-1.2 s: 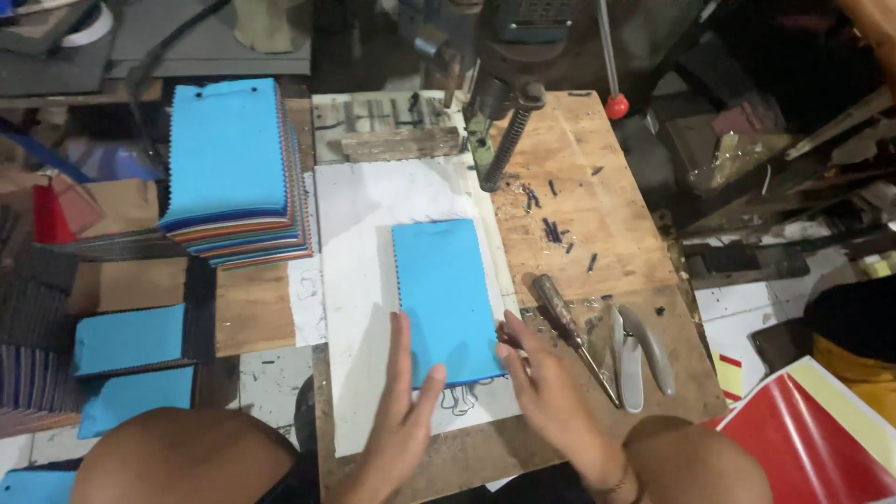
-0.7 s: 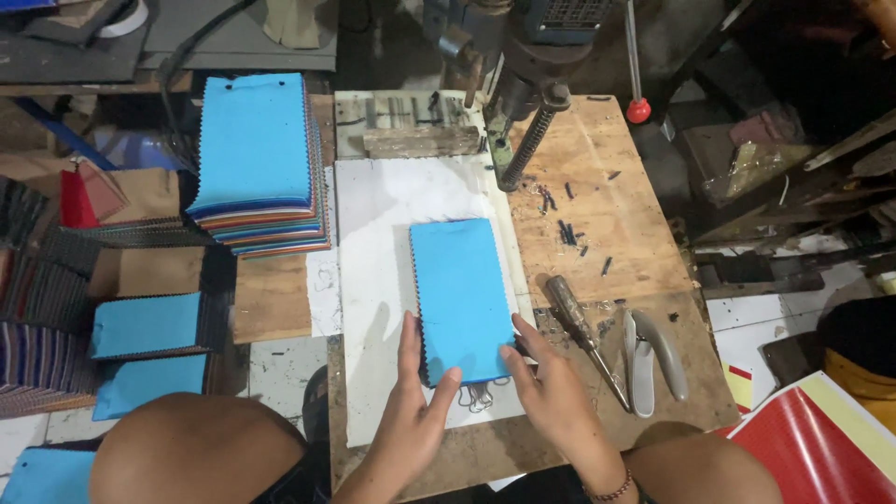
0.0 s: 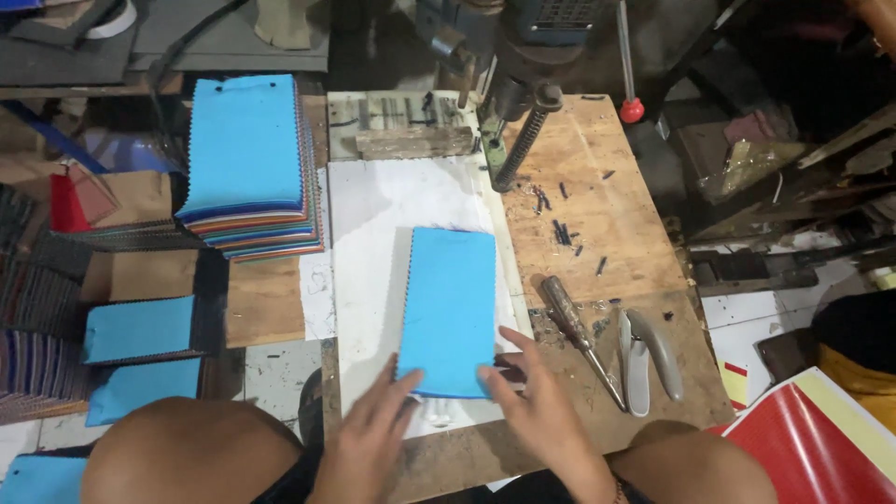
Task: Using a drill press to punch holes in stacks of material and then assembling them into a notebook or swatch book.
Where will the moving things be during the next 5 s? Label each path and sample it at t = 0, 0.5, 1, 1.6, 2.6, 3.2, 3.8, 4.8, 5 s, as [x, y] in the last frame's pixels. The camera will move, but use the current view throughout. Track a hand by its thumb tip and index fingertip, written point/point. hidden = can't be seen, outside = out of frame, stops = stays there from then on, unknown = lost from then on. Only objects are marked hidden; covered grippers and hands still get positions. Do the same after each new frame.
blue fabric swatch stack with binder clip: [449, 311] [444, 283] [441, 283] [445, 273] [438, 181] stops
left hand: [415, 413]/[418, 376] [363, 334]/[377, 302] [410, 369]/[403, 337] [398, 340]/[401, 317] [382, 227]/[383, 193] [392, 228]/[384, 190] [392, 227]/[387, 188] [388, 228]/[390, 197] [388, 229]/[380, 189]
right hand: [484, 369]/[501, 329] [518, 273]/[497, 253] [517, 292]/[510, 269] [518, 294]/[515, 270] [498, 216]/[507, 189] [518, 179]/[512, 168] [506, 180]/[504, 172] stops

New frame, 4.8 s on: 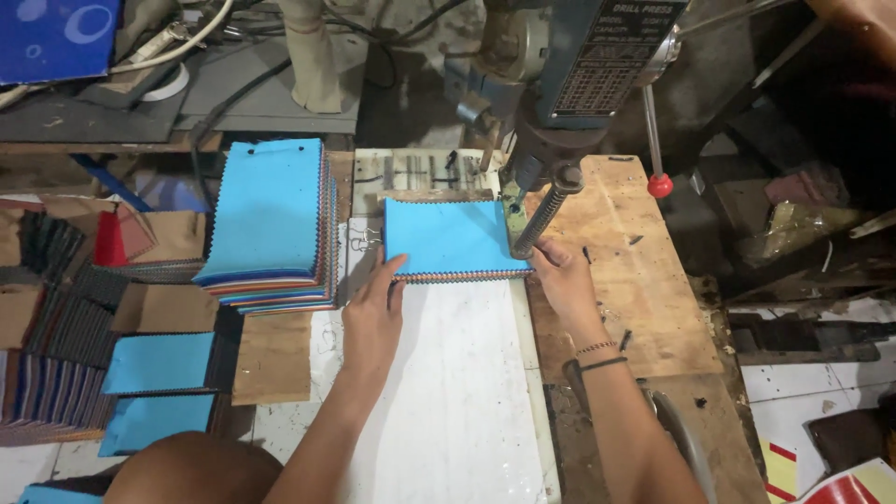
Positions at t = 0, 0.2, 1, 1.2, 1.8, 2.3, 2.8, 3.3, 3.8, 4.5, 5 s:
drill press feed handle with red knobs: [650, 95] [650, 95] [650, 95] [650, 95] [650, 95] [650, 95] [691, 23] [671, 88] outside [698, 28] [696, 46]
left hand: [400, 286]/[404, 256] [399, 289]/[394, 250] [444, 213]/[378, 215] [434, 209]/[371, 211] [448, 224]/[414, 190] [489, 282]/[484, 239] [498, 246]/[487, 212] stops
right hand: [523, 247]/[528, 234] [522, 248]/[529, 235] [525, 249]/[526, 237] [524, 249]/[527, 238] [518, 244]/[523, 233] [521, 242]/[523, 231] outside [685, 61]/[663, 68] outside outside outside/[862, 24]

